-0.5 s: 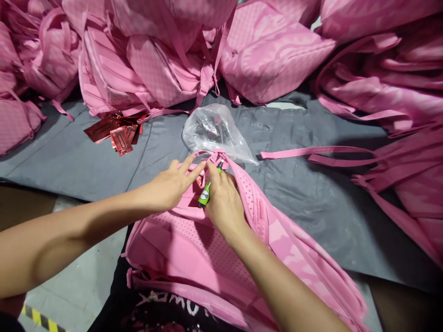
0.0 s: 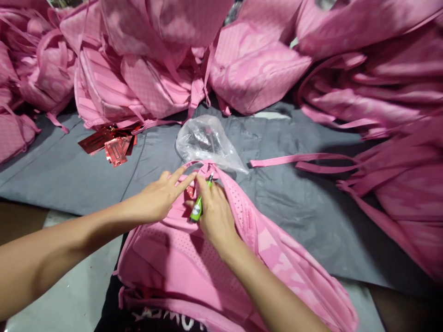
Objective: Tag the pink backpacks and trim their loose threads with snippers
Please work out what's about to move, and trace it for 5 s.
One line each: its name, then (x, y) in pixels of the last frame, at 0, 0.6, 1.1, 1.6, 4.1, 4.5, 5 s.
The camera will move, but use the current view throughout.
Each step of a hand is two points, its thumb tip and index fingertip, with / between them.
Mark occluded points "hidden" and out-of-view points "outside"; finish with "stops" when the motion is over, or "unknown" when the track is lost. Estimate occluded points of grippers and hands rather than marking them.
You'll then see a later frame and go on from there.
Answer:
green thread snippers: (199, 206) (271, 172) (233, 178) (210, 181) (226, 170) (284, 217) (257, 271)
pink backpack: (228, 263) (215, 241) (215, 242) (217, 247) (212, 259) (198, 280) (198, 280)
black card tag with pink logo: hidden hidden hidden hidden hidden (220, 224) (174, 237)
left hand: (166, 199)/(195, 175) (152, 206)/(181, 184) (157, 217)/(183, 193) (155, 244)/(179, 214) (182, 175)/(194, 159) (184, 226)/(194, 219) (167, 234)/(163, 234)
right hand: (196, 202)/(195, 176) (274, 170)/(262, 161) (214, 173)/(206, 164) (214, 175)/(208, 167) (230, 173)/(225, 177) (217, 222)/(230, 219) (199, 251)/(198, 240)

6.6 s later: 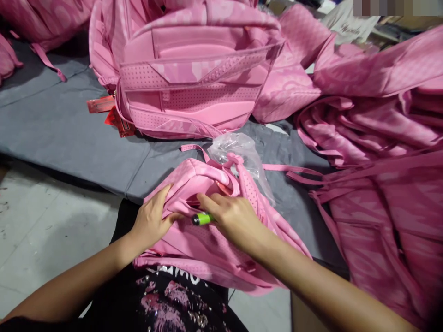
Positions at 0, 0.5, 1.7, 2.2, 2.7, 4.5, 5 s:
green thread snippers: (204, 219) (181, 213) hidden hidden (251, 193) hidden (164, 193)
pink backpack: (215, 231) (212, 224) (270, 263) (301, 210) (316, 184) (315, 178) (315, 178)
pink backpack: (197, 74) (197, 74) (197, 74) (197, 74) (197, 74) (150, 155) (163, 206)
left hand: (179, 210)/(173, 184) (172, 207)/(170, 180) (221, 224)/(210, 203) (229, 184)/(235, 169) (189, 143)/(190, 127) (5, 167)/(26, 177) (161, 223)/(174, 208)
right hand: (210, 205)/(202, 204) (182, 197)/(181, 197) unknown

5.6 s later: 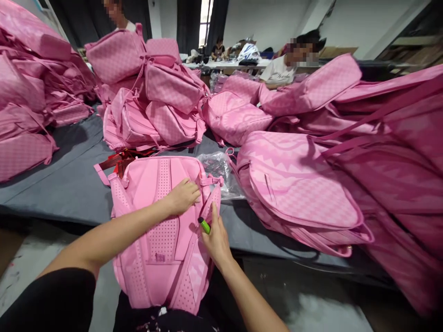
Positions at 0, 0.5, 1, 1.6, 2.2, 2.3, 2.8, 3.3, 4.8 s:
green thread snippers: (206, 226) (202, 223) (218, 233) (195, 232) (208, 219) (208, 220) (207, 218) (208, 219) (216, 245)
pink backpack: (165, 231) (163, 201) (157, 219) (149, 220) (153, 204) (153, 203) (154, 201) (153, 208) (165, 271)
left hand: (198, 203)/(197, 198) (187, 174)/(179, 171) (186, 201)/(186, 190) (183, 207)/(183, 201) (188, 205)/(184, 205) (188, 204)/(185, 205) (188, 202)/(185, 204) (188, 203)/(185, 205) (179, 199)/(188, 190)
right hand: (202, 225)/(212, 202) (205, 229)/(211, 200) (213, 229)/(228, 211) (184, 213)/(186, 215) (194, 208)/(197, 211) (194, 208)/(198, 211) (193, 208)/(197, 210) (191, 206)/(195, 210) (195, 228)/(202, 211)

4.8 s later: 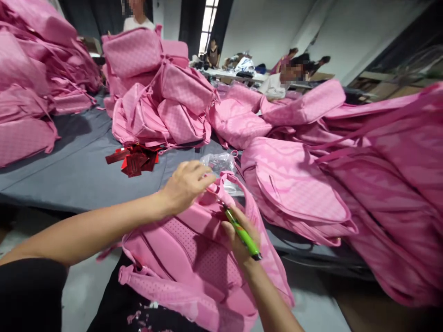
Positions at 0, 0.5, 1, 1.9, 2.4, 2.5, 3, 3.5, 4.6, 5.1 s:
green thread snippers: (243, 234) (222, 249) (235, 229) (218, 222) (221, 229) (220, 230) (220, 229) (218, 222) (248, 201) (220, 202)
pink backpack: (204, 254) (208, 248) (213, 244) (207, 236) (205, 232) (206, 232) (209, 232) stops
left hand: (205, 192)/(214, 184) (202, 196)/(219, 176) (209, 202)/(229, 184) (208, 197)/(218, 180) (205, 199)/(221, 181) (201, 202)/(222, 181) (199, 192)/(217, 179) (196, 190)/(216, 178) stops
right hand: (222, 219)/(226, 204) (209, 230)/(209, 222) (223, 220)/(221, 210) (217, 215)/(211, 217) (229, 217)/(214, 211) (229, 218)/(215, 213) (228, 216)/(217, 213) (223, 210)/(205, 204) (226, 192)/(230, 190) (212, 199)/(209, 196)

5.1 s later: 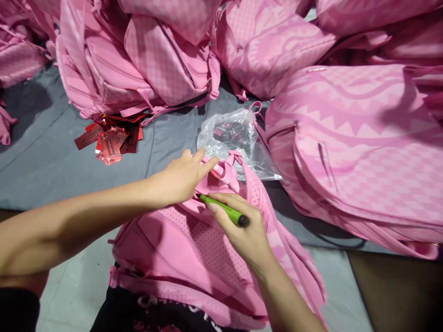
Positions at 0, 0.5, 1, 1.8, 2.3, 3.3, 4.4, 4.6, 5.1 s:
green thread snippers: (224, 209) (222, 214) (214, 214) (217, 214) (216, 213) (205, 232) (190, 226) (185, 221) (228, 236)
pink backpack: (211, 249) (210, 251) (209, 254) (207, 249) (210, 250) (218, 263) (216, 257) (214, 255) (209, 255)
left hand: (189, 178)/(217, 160) (191, 180)/(217, 160) (192, 179)/(216, 158) (191, 179)/(216, 158) (190, 179)/(216, 158) (178, 187)/(209, 160) (159, 194)/(189, 161) (160, 193)/(189, 160) (204, 194)/(239, 182)
right hand: (210, 205)/(206, 197) (207, 204)/(205, 196) (203, 205)/(202, 197) (204, 205)/(203, 197) (205, 205)/(203, 197) (190, 223)/(185, 216) (181, 223)/(176, 216) (180, 218)/(176, 213) (218, 229)/(214, 219)

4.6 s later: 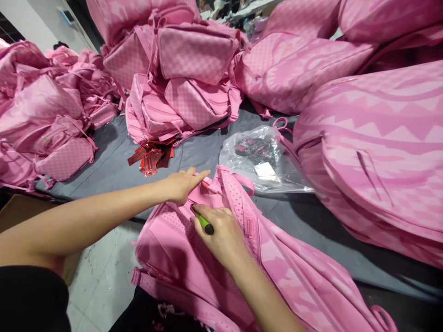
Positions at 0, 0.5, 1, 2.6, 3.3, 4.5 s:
green thread snippers: (203, 221) (240, 235) (241, 249) (232, 233) (231, 218) (294, 203)
pink backpack: (232, 263) (225, 259) (223, 259) (213, 250) (212, 246) (212, 241)
left hand: (184, 197)/(209, 172) (223, 201)/(254, 190) (217, 196)/(241, 173) (220, 205)/(242, 173) (215, 197)/(235, 176) (213, 171)/(227, 161)
right hand: (199, 218)/(195, 213) (231, 229)/(227, 218) (238, 241)/(222, 213) (241, 230)/(223, 215) (218, 211)/(217, 210) (292, 207)/(283, 183)

